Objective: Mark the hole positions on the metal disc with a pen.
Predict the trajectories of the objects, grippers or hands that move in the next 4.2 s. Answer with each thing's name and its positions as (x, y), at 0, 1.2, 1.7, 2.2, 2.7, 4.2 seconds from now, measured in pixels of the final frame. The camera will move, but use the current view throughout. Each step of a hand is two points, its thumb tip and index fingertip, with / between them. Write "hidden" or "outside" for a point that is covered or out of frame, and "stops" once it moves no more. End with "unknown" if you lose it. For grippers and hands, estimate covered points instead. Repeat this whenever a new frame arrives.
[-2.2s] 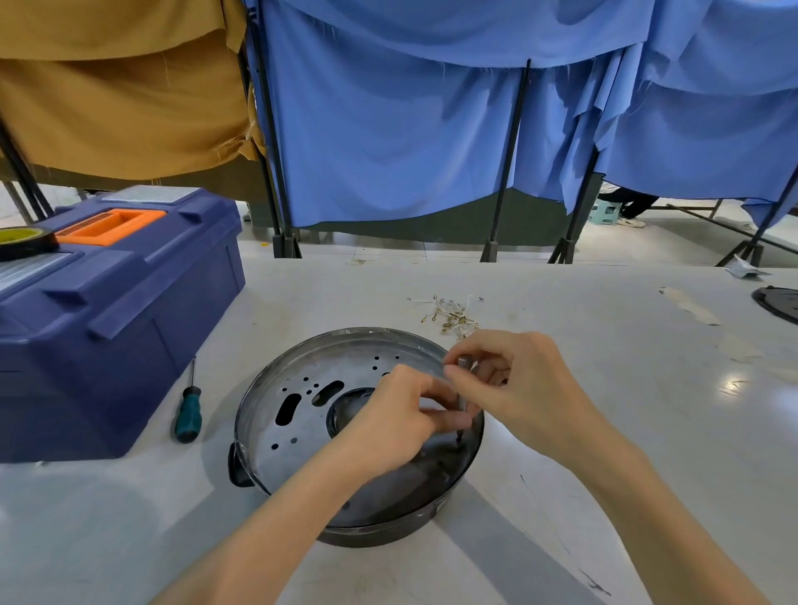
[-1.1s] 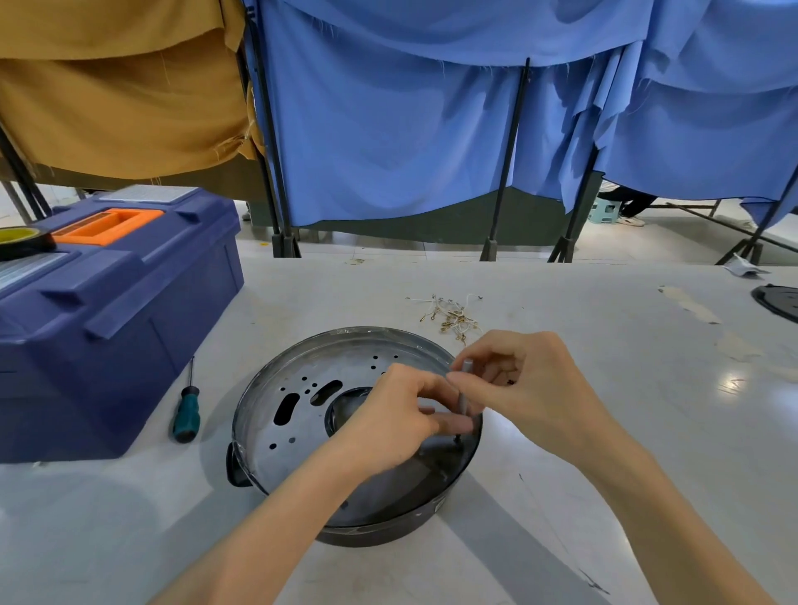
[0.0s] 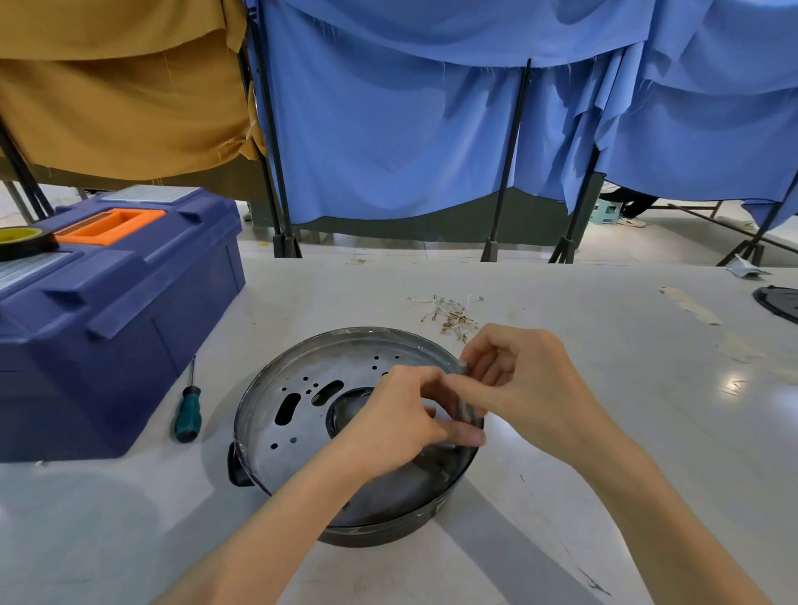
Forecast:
left hand: (481, 431)/(471, 413) (458, 421)/(467, 418) (474, 427)/(467, 409) (447, 422)/(469, 420) (477, 438)/(473, 419) (467, 423)/(470, 419)
right hand: (448, 380)/(461, 376) (449, 390)/(451, 376) (452, 388)/(466, 379) (431, 393)/(445, 376) (445, 384)/(462, 382) (456, 386)/(458, 388)

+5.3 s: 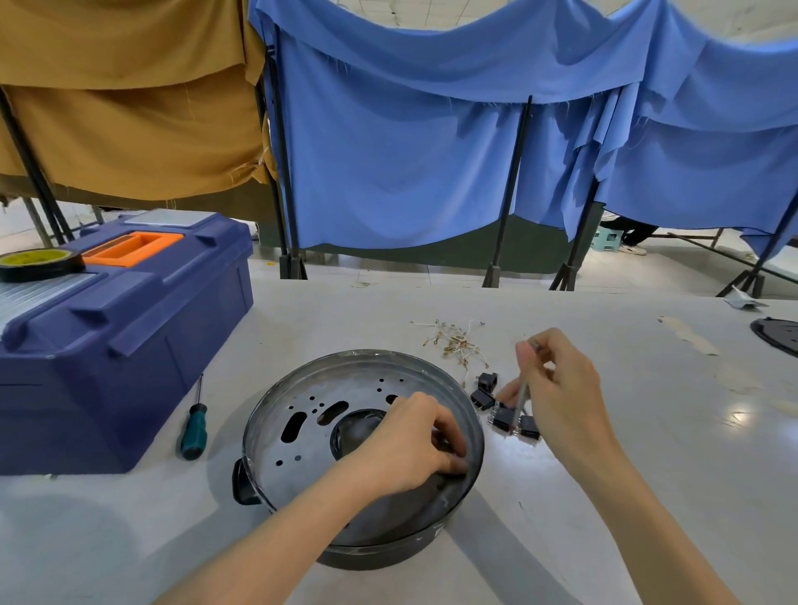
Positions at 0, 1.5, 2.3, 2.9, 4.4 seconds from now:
round metal disc with black housing: (363, 454) (373, 473) stops
slim silver pen tool: (520, 399) (533, 379) hidden hidden hidden
small silver screw: hidden hidden hidden (526, 361) (432, 394)
left hand: (468, 463)/(466, 451) (340, 372)/(347, 376) (328, 374)/(348, 364) (353, 356)/(358, 338) (417, 380)/(429, 384)
right hand: (519, 343)/(519, 362) (508, 373)/(515, 398) (529, 407)/(526, 407) (537, 373)/(559, 374) (454, 385)/(445, 388)

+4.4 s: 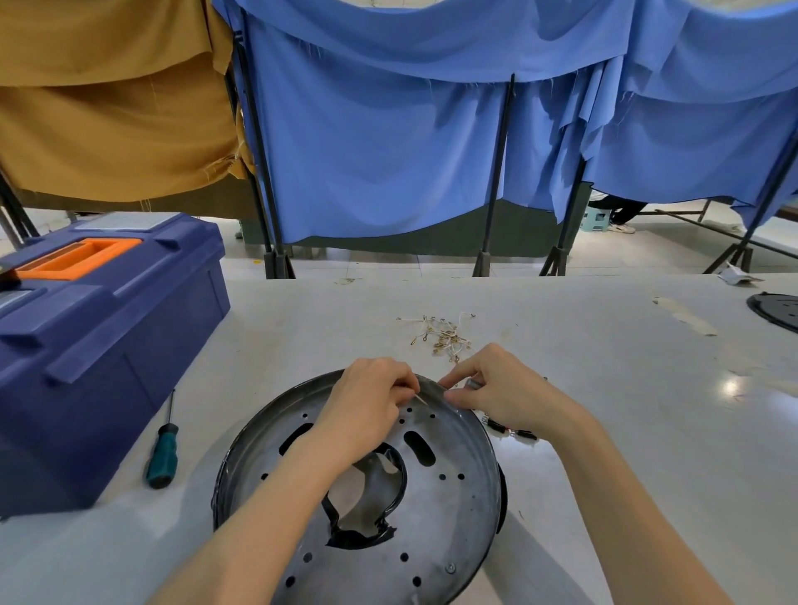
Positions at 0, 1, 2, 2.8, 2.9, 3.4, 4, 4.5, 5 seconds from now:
small silver screw: (420, 399) hidden hidden hidden hidden (429, 415) hidden hidden hidden
left hand: (404, 385)/(417, 388) (422, 384)/(431, 381) (424, 389)/(434, 389) (419, 396)/(439, 402) (424, 390)/(442, 395) (430, 403)/(443, 395) (429, 399)/(432, 400) (427, 415)/(432, 399) (435, 425)/(431, 404)
right hand: (444, 389)/(435, 391) (444, 388)/(433, 389) (444, 387)/(433, 392) (443, 389)/(433, 395) (441, 390)/(433, 395) (444, 390)/(437, 390) (446, 389)/(437, 390) (441, 389)/(435, 393) (565, 399)/(557, 388)

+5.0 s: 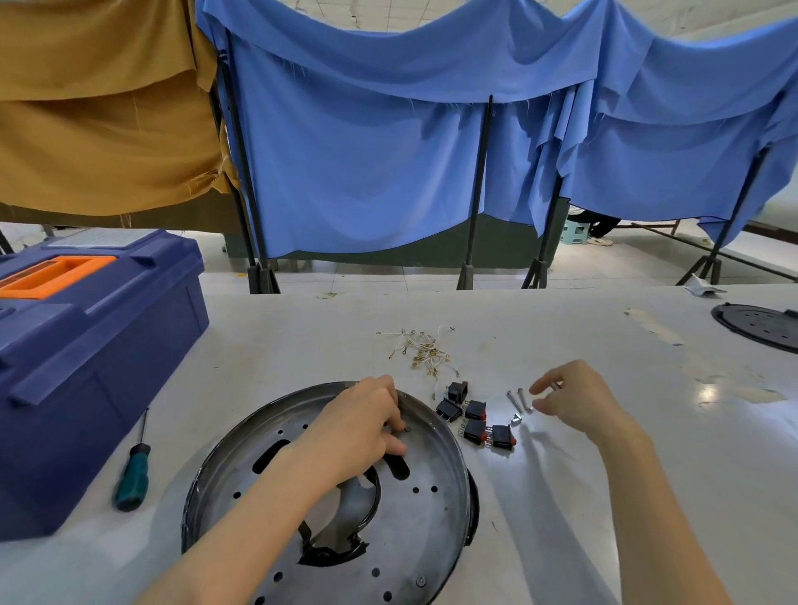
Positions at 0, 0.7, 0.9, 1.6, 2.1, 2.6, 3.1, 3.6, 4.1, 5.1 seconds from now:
round metal disc with black housing: (329, 504) (331, 502) (330, 502) (295, 491) (287, 454) (285, 440) (286, 438) (286, 437) (298, 399) (300, 369)
slim silver pen tool: (556, 385) (531, 389) (501, 376) (477, 377) (479, 375) (479, 376) (474, 378) (472, 379) (466, 365) (442, 354)
left hand: (410, 438)/(407, 417) (406, 436)/(405, 412) (414, 410)/(400, 414) (435, 499)/(398, 462) (407, 503)/(387, 442) (374, 488)/(359, 468) (356, 498)/(378, 450) (352, 484)/(380, 435) (352, 401)/(362, 378) (329, 341)/(338, 310)
right hand: (538, 409)/(530, 399) (521, 411)/(511, 411) (481, 397)/(478, 400) (457, 391)/(454, 398) (459, 390)/(452, 393) (451, 397)/(446, 398) (447, 399)/(440, 402) (439, 405)/(436, 403) (432, 380)/(428, 383) (378, 350)/(390, 347)

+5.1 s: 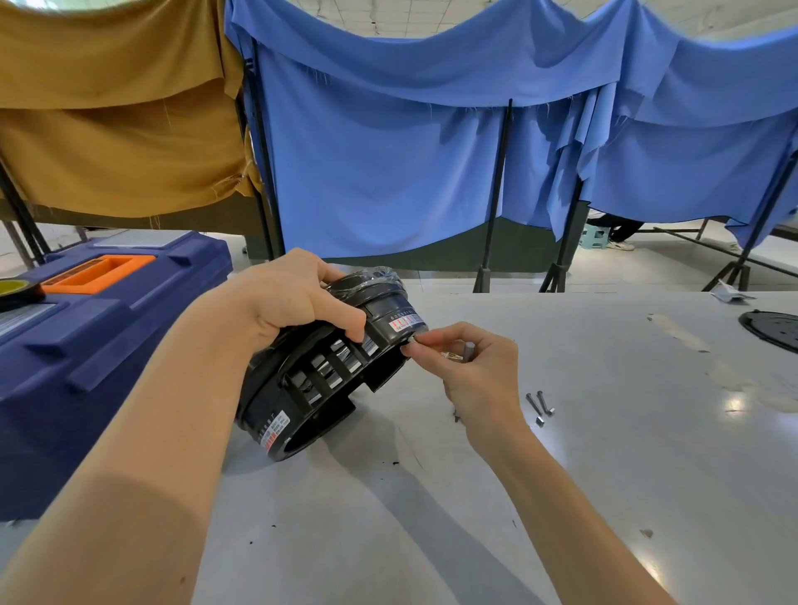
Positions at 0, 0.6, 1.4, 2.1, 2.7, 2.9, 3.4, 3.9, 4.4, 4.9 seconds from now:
round metal disc with black housing: (330, 364) (334, 367) (339, 370) (341, 372) (341, 373) (341, 374) (340, 378) (342, 403) (336, 422) (339, 446)
slim silver pen tool: (466, 353) (468, 354) (474, 353) (474, 345) (480, 344) (476, 348) (480, 355) (498, 461) (490, 524) (478, 555)
left hand: (359, 339)/(366, 309) (366, 342)/(371, 314) (375, 353)/(382, 320) (377, 358)/(390, 325) (381, 358)/(394, 324) (378, 360)/(391, 327) (379, 365)/(393, 334) (421, 401)/(410, 376) (411, 465)/(421, 422) (460, 487)/(431, 424)
right hand: (405, 349)/(417, 345) (406, 353)/(418, 345) (410, 355)/(430, 350) (420, 353)/(443, 341) (420, 356)/(449, 337) (425, 354)/(441, 341) (434, 353)/(447, 357) (446, 404)/(437, 397) (451, 437)/(440, 458) (430, 440)/(473, 490)

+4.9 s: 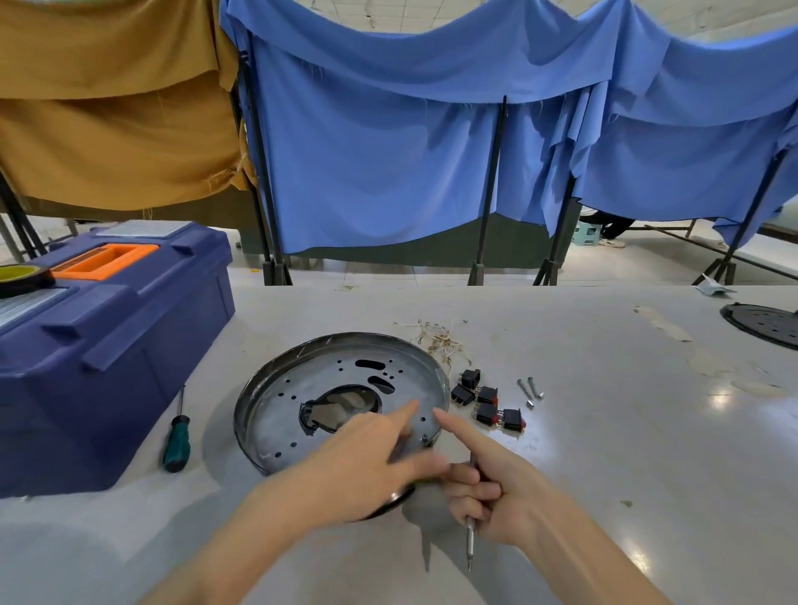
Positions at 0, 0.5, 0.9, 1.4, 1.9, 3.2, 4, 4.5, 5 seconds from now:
round metal disc with black housing: (342, 422) (347, 434) (352, 441) stops
slim silver pen tool: (471, 518) (481, 523) (482, 535) (507, 463) (469, 412) (447, 430) (449, 417) (451, 421) (445, 424)
left hand: (455, 456)/(428, 404) (422, 466)/(435, 416) (435, 476)/(444, 423) (436, 483)/(443, 428) (436, 483)/(443, 431) (440, 487)/(443, 432) (450, 443)/(439, 434) (460, 450)/(453, 436) (439, 435)/(458, 437)
right hand: (427, 416)/(466, 461) (436, 431)/(472, 467) (462, 434)/(498, 468) (500, 389)/(498, 400) (471, 354)/(446, 364) (433, 407)/(443, 424) (404, 414)/(472, 423) (429, 410)/(447, 411) (429, 404)/(431, 387)

